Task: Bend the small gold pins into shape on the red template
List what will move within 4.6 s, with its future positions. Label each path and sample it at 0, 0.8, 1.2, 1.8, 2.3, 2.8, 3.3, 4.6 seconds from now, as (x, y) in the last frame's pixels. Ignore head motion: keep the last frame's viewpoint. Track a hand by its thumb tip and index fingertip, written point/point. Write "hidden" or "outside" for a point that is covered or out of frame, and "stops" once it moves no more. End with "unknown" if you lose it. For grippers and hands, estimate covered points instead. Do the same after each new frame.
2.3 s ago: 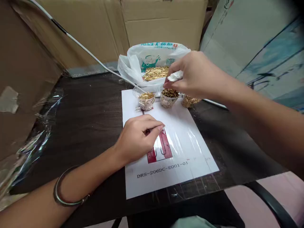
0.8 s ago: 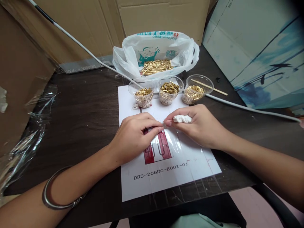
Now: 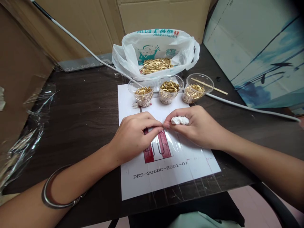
crumpled white tissue: (180, 120) (167, 123) (164, 124) (164, 125) (163, 124) hidden hidden hidden
right hand: (169, 124)/(165, 127) (169, 121)/(170, 127) (166, 122)/(170, 127) (166, 124)/(170, 128) (165, 126)/(169, 129) (165, 126)/(170, 130) (165, 126)/(170, 130) (167, 127)/(172, 131)

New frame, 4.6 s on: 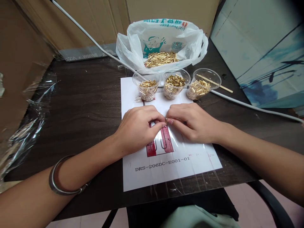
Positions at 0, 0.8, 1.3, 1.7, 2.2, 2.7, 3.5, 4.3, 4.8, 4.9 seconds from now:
crumpled white tissue: hidden hidden hidden hidden hidden (237, 67) (218, 70) (220, 65) (196, 105) (189, 107)
left hand: (163, 123)/(164, 125) (164, 123)/(165, 126) (163, 123)/(164, 125) (163, 124)/(164, 124) (162, 123)/(164, 125) (162, 121)/(164, 122) (163, 122)/(163, 122) (162, 120)/(168, 116) (163, 123)/(166, 116) (164, 122)/(166, 118)
right hand: (170, 122)/(175, 127) (171, 123)/(176, 127) (172, 122)/(177, 127) (171, 122)/(176, 127) (170, 121)/(173, 126) (211, 75)/(209, 76) (201, 84)/(204, 78) (203, 75)/(202, 75) (176, 110)/(174, 109) (172, 112)/(169, 114)

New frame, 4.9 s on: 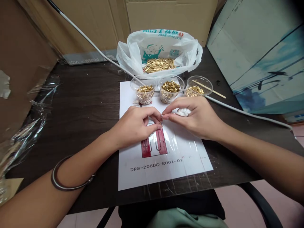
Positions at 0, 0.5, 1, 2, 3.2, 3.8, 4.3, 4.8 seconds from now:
crumpled white tissue: (182, 112) (184, 118) (183, 117) (180, 116) (179, 117) (169, 118) (164, 120) hidden
right hand: (167, 117)/(164, 118) (168, 120)/(162, 121) (169, 116)/(161, 110) (164, 122)/(165, 122) (166, 123)/(167, 122) (168, 116)/(170, 122) (166, 119)/(169, 124) (163, 121)/(166, 124)

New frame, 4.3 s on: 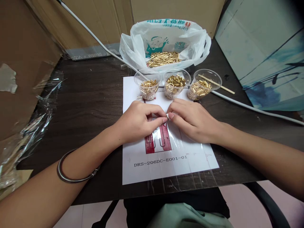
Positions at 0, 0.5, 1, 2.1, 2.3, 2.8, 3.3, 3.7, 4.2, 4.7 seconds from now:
right hand: (170, 115)/(173, 120) (167, 116)/(170, 120) (168, 117)/(172, 121) (170, 118)/(174, 123) (171, 118)/(176, 123) (171, 118)/(178, 122) (171, 121)/(174, 125) (171, 120)/(172, 125) (171, 123)/(174, 127) (171, 122)/(175, 127)

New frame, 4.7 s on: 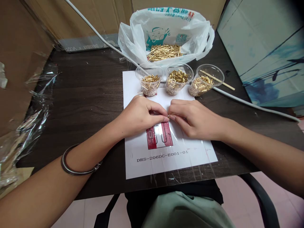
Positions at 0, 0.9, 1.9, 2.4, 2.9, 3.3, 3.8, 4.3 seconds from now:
crumpled white tissue: hidden (182, 118) (188, 110) (198, 104) (196, 110) (195, 110) (181, 102) (177, 104)
thin gold pin: (168, 116) (164, 118) (170, 109) (172, 103) (172, 108) (172, 109) (173, 105) (171, 104)
left hand: (168, 119)/(168, 119) (165, 115)/(163, 109) (170, 114)/(170, 113) (167, 106)/(165, 108) (169, 110)/(169, 115) (167, 110)/(169, 115) (168, 107)/(168, 113) (167, 106)/(167, 111)
right hand: (172, 118)/(177, 122) (172, 122)/(167, 120) (174, 111)/(172, 110) (182, 105)/(178, 103) (180, 110)/(176, 111) (176, 112)/(181, 114) (183, 99)/(183, 111) (181, 101)/(182, 114)

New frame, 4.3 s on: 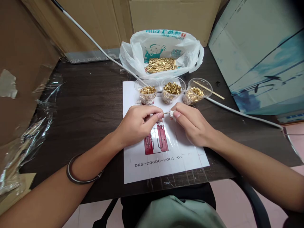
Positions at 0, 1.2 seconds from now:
right hand: (175, 112)/(177, 122) (171, 117)/(175, 125)

